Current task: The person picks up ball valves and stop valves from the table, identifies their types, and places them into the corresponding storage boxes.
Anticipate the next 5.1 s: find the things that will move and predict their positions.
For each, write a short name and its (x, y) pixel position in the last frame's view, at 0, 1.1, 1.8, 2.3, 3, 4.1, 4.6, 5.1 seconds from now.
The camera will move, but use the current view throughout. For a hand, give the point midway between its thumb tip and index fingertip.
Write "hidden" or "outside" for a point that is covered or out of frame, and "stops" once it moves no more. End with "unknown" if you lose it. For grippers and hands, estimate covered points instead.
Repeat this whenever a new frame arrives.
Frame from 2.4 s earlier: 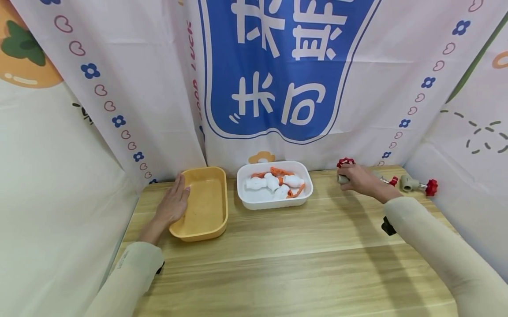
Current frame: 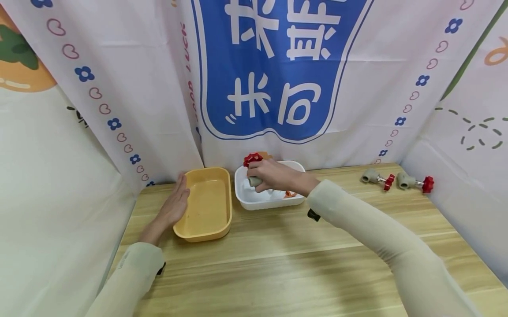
gray stop valve with red handwheel: (254, 171) (217, 171) (208, 177) (208, 184) (209, 186) stops
right hand: (244, 185) (208, 185) (199, 188) (202, 192) (202, 191) (202, 187) (205, 188) (216, 191)

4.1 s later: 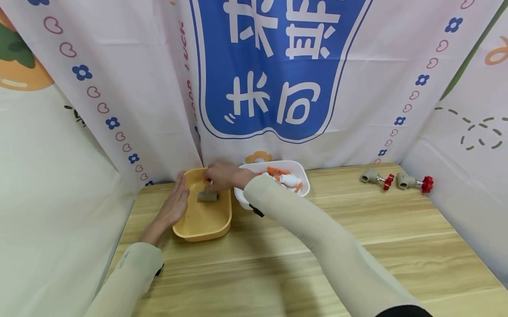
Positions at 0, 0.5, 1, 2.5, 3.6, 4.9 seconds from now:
right hand: (201, 186) (204, 187) (214, 190) (284, 191) (334, 175) (353, 175)

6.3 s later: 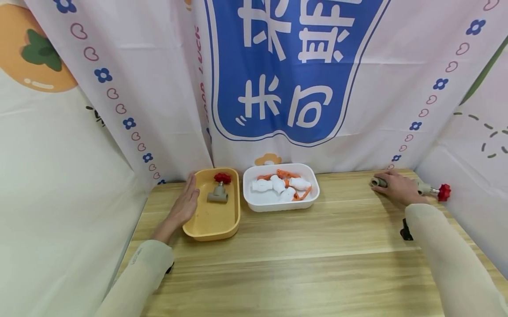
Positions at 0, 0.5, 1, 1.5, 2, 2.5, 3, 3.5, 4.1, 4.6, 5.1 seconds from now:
gray stop valve with red handwheel: (383, 184) (383, 184) (384, 184) (383, 181) (378, 177) (371, 173) (356, 173) (346, 174) (338, 176) (330, 177) (321, 179)
right hand: (366, 181) (365, 182) (366, 182) (364, 180) (360, 176) (352, 172) (337, 172) (328, 174) (319, 176) (313, 177) (304, 180)

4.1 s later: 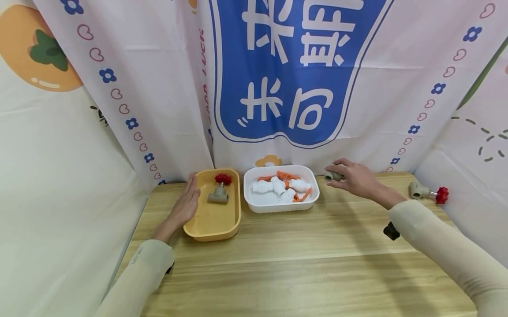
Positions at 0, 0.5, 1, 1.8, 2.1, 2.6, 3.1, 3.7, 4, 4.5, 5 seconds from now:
gray stop valve with red handwheel: (338, 177) (330, 178) (321, 180) (304, 184) (297, 185) (285, 188) (271, 191) (254, 195) (245, 197) (231, 201) (224, 204)
right hand: (320, 177) (314, 179) (304, 181) (286, 186) (279, 187) (266, 190) (252, 193) (236, 199) (228, 201) (215, 204) (208, 209)

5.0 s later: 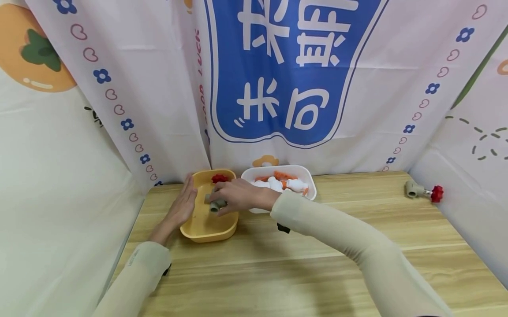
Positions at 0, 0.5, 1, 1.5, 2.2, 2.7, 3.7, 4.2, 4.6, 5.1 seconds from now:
gray stop valve with red handwheel: (221, 205) (215, 210) (211, 212) (212, 216) (215, 221) stops
right hand: (205, 210) (201, 215) (197, 217) (198, 218) (200, 213) (212, 207) (249, 200) (275, 199) (294, 194) (312, 189)

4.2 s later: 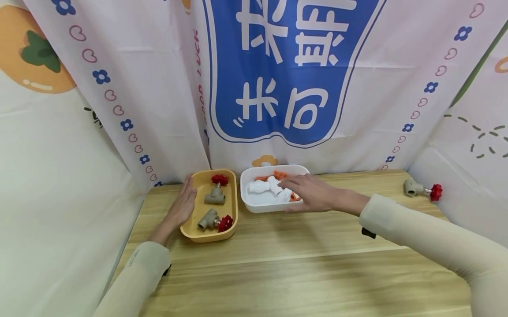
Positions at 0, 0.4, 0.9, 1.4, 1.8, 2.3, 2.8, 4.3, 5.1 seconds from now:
gray stop valve with red handwheel: (422, 190) (422, 190) (422, 190) (422, 190) (422, 190) (422, 190) hidden (414, 186) (412, 187)
right hand: (275, 198) (294, 193) (311, 188) (328, 185) (339, 184) (352, 182) (369, 180) (398, 185) (397, 187)

